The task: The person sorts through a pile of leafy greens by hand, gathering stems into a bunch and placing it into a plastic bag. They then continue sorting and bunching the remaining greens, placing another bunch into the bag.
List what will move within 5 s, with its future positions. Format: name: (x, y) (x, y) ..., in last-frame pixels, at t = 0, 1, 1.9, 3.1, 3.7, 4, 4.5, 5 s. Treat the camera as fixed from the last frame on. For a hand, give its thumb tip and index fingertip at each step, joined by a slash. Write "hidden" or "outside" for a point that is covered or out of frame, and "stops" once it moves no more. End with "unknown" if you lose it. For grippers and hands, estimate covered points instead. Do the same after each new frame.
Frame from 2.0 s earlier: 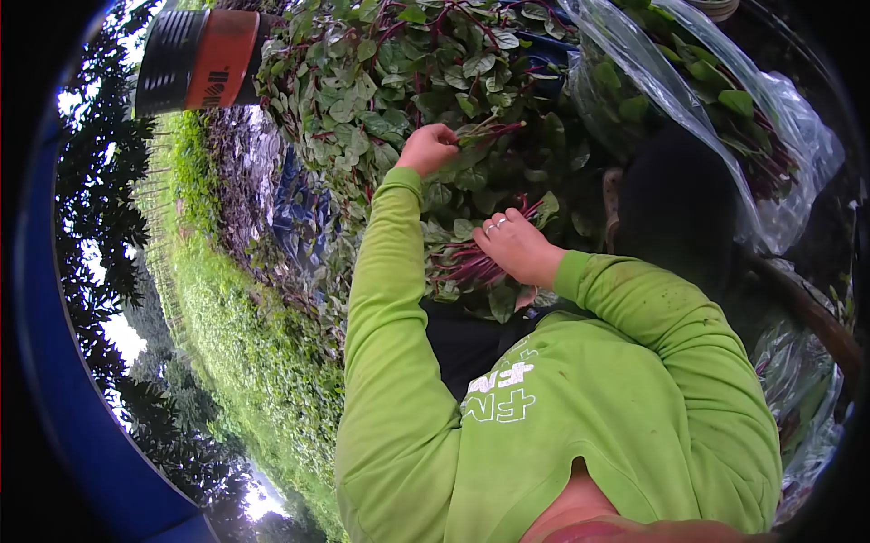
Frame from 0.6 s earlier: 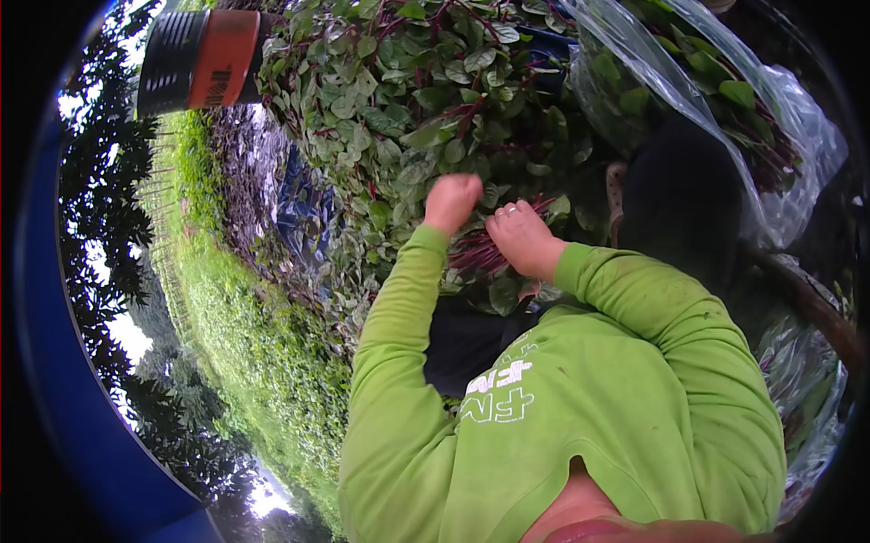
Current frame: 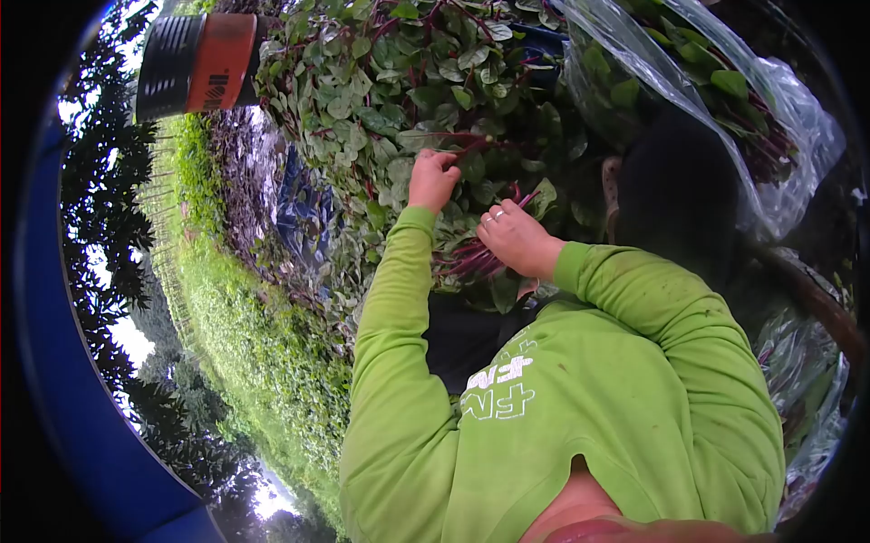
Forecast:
left hand: (455, 170)/(452, 158) (473, 200)/(480, 194) (287, 184)/(284, 172) (385, 178)/(394, 175) (469, 223)/(416, 211) (465, 236)/(441, 231) (441, 203)/(438, 188) (445, 192)/(450, 190)
right hand: (501, 243)/(494, 232) (498, 239)/(490, 229) (505, 246)/(475, 222) (504, 242)/(488, 225) stops

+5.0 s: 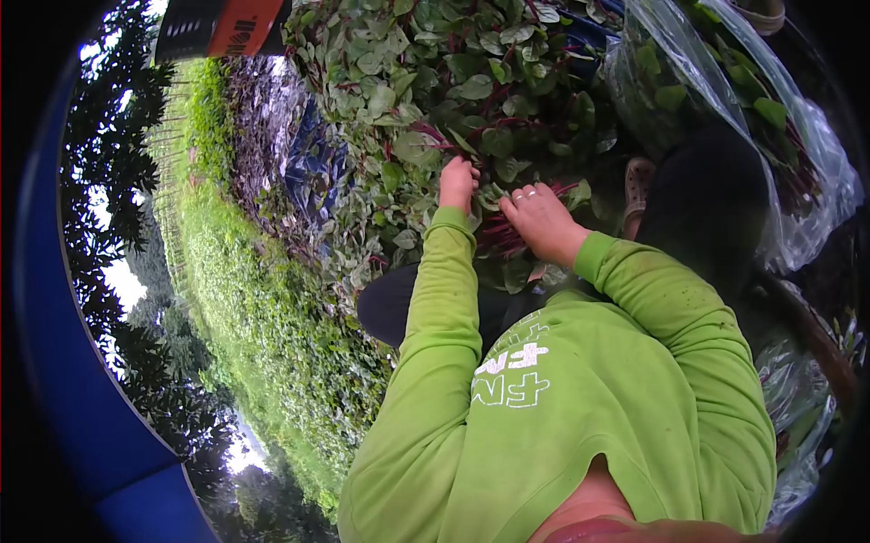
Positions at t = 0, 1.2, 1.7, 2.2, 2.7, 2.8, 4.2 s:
left hand: (468, 162)/(473, 162) (369, 158)/(370, 167) (516, 184)/(508, 164) (430, 153)/(440, 141) (449, 174)/(456, 167) (458, 174)/(464, 172) (390, 169)/(394, 155)

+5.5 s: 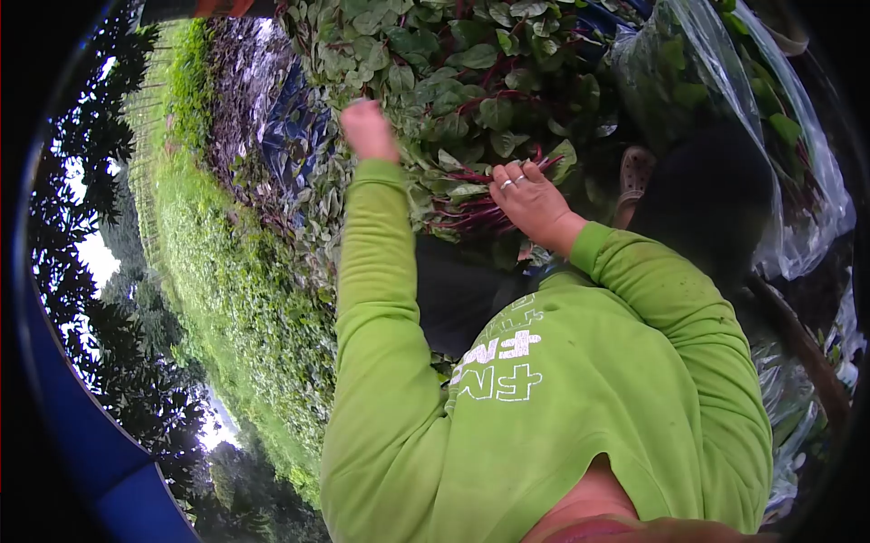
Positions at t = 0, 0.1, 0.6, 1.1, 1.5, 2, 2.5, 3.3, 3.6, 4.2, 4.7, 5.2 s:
bunch of red-stemmed leafy greens: (476, 210) (473, 210) (473, 215) (468, 211) (473, 210) (474, 212) (496, 212) (489, 217) (486, 214) (483, 208) stops
left hand: (387, 101)/(388, 104) (364, 110)/(346, 105) (461, 174)/(466, 171) (415, 169)/(416, 155) (453, 180)/(451, 173) (456, 173)/(447, 174) (524, 105)/(535, 97) (489, 165)/(499, 173) (478, 156)/(489, 169) (492, 143)/(495, 137) (508, 143)/(504, 138) (515, 143)/(506, 141)
right hand: (511, 200)/(499, 180) (511, 200)/(500, 181) (510, 202)/(501, 184) (508, 201)/(501, 188) (512, 200)/(506, 187) (508, 204)/(499, 189) (511, 205)/(505, 189) (518, 207)/(502, 187) (517, 203)/(492, 170) (521, 202)/(501, 176) (525, 204)/(500, 163) (523, 202)/(502, 174)

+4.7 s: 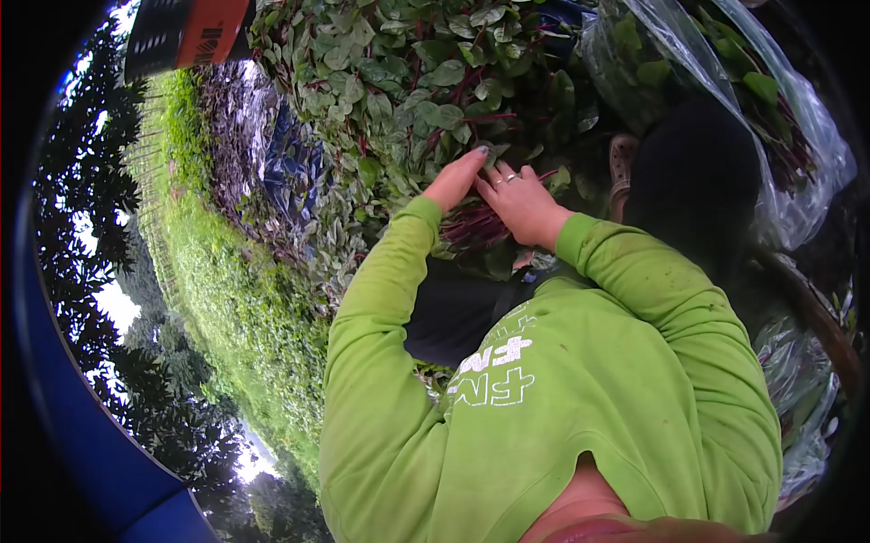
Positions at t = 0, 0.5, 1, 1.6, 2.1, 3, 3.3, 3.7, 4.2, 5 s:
bunch of red-stemmed leafy greens: (473, 221) (472, 221) (474, 227) (363, 80) hidden (583, 79) (649, 71) (716, 53) (688, 58) (740, 63)
clear plastic bag: (726, 95) (726, 95) (726, 95) (726, 95) (726, 95) (737, 114) (703, 94) (711, 84) (714, 78) (720, 88)
left hand: (487, 155)/(485, 150) (494, 153)/(486, 152) (452, 132)/(467, 144) (287, 202)/(292, 188) (735, 101)/(737, 70) outside outside (597, 17)/(611, 15) outside (475, 186)/(478, 177)
right hand: (512, 212)/(481, 176) (509, 212)/(483, 187) (513, 216)/(482, 188) (506, 72)/outside unknown

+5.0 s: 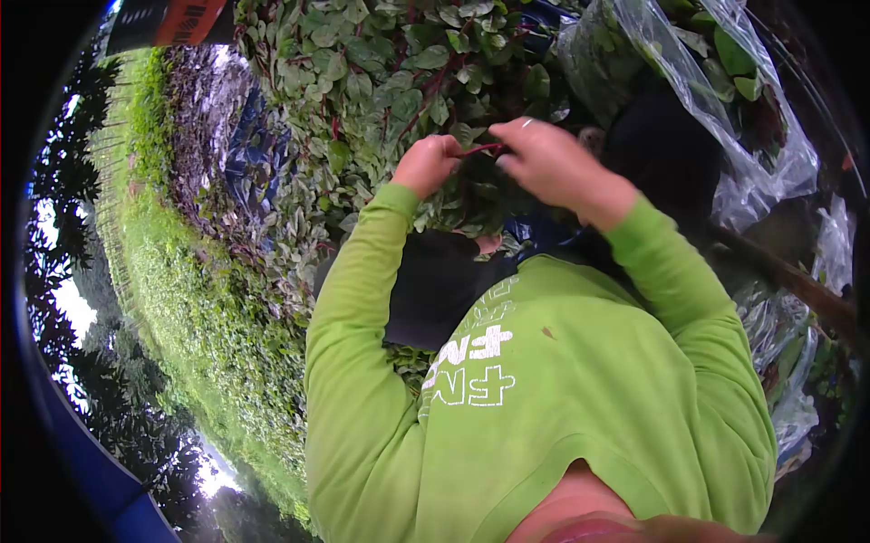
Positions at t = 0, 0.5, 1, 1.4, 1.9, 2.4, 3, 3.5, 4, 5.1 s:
bunch of red-stemmed leafy greens: (476, 151) (463, 149) (458, 155) (456, 164) (469, 168) (453, 181) (458, 159) (451, 158) (458, 166) (459, 166)
left hand: (453, 163)/(456, 155) (445, 75)/(441, 68) (421, 128)/(434, 113) (436, 88)/(434, 83) (465, 64)/(456, 70) (334, 109)/(329, 105) (457, 147)/(465, 139) (435, 95)/(435, 87) (442, 114)/(444, 104) (457, 123)/(459, 111)
right hand: (505, 158)/(492, 130) (488, 152)/(473, 142) (474, 147)/(478, 144) (484, 154)/(479, 153) (483, 163)/(480, 158) (482, 169)/(480, 165) (481, 146)/(480, 142) (481, 138)/(478, 136) (485, 148)/(486, 146) (486, 143)/(486, 141)

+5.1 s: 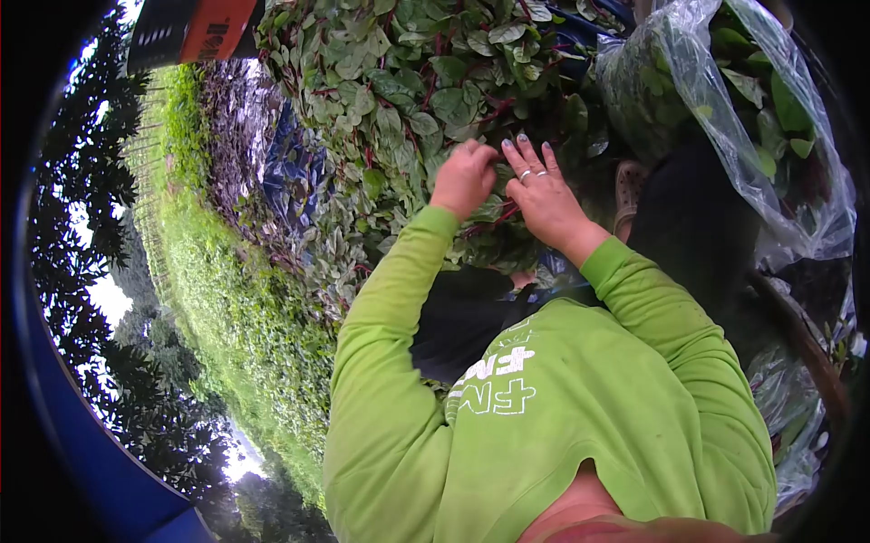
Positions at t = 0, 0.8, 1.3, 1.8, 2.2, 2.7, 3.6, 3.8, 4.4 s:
bunch of red-stemmed leafy greens: (491, 220) (494, 216) (490, 230) (478, 229) (480, 223) (472, 229) (482, 228) stops
left hand: (490, 169)/(492, 156) (485, 159)/(494, 149) (519, 167)/(526, 184) (362, 166)/(369, 163) (404, 106)/(382, 107) (380, 194)/(381, 164) (424, 114)/(429, 105) (438, 135)/(438, 130) (435, 95)/(426, 81)
right hand: (519, 195)/(519, 192) (514, 197)/(512, 192) (512, 220)/(504, 213) (505, 223)/(500, 219) (509, 215)/(501, 210) (499, 214)/(497, 208) (508, 214)/(494, 208) (502, 209)/(493, 202) (507, 212)/(493, 201)

